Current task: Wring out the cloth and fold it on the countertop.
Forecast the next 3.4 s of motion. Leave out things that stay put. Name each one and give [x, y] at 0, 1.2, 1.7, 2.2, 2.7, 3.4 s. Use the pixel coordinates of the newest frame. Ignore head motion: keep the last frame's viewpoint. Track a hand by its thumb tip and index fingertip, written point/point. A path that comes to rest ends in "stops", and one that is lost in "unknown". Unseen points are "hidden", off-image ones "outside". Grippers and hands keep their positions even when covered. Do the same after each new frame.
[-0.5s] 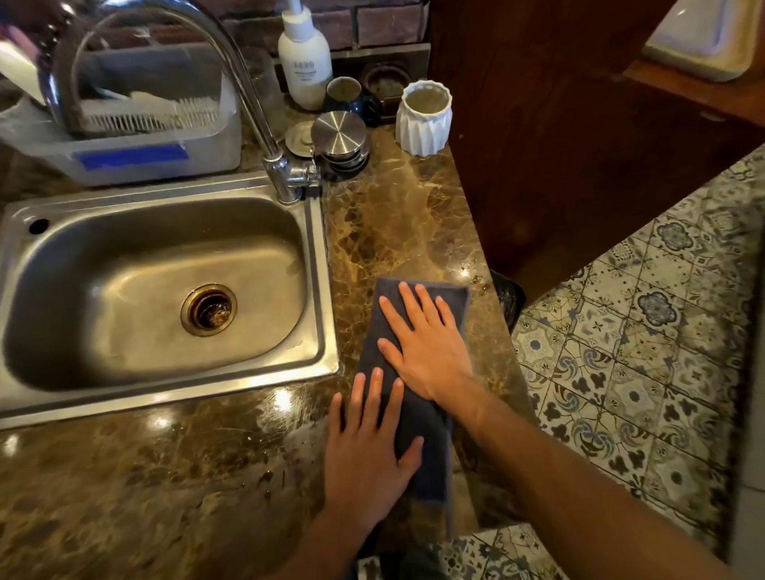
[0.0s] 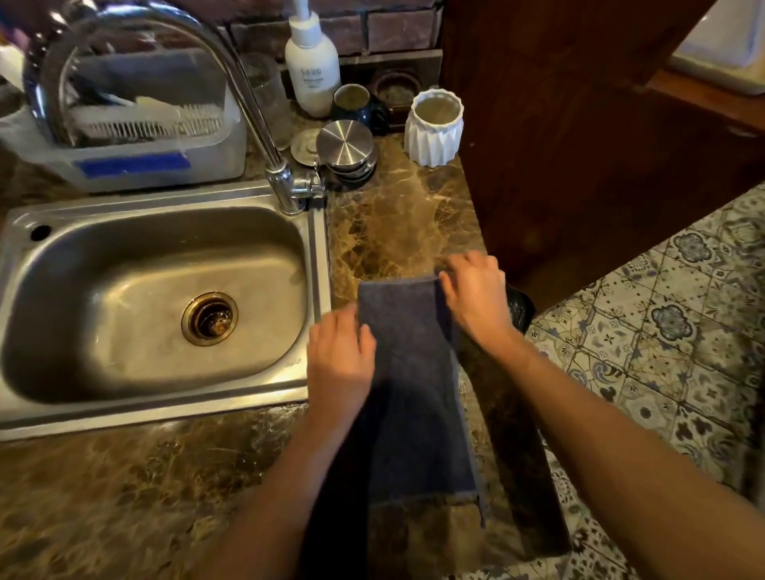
dark blue-gray cloth: [414, 390] [412, 403] [413, 411] [413, 411] [410, 410] [402, 321]
left hand: [363, 326]/[350, 305] [351, 380]/[355, 382] [360, 461]/[362, 462] [406, 394]/[397, 356] [398, 409]/[380, 366] [386, 323]/[377, 288]
right hand: [443, 275]/[444, 263] [467, 372]/[466, 367] [478, 458]/[472, 457] [421, 397]/[423, 356] [421, 400]/[431, 355] [414, 318]/[418, 285]

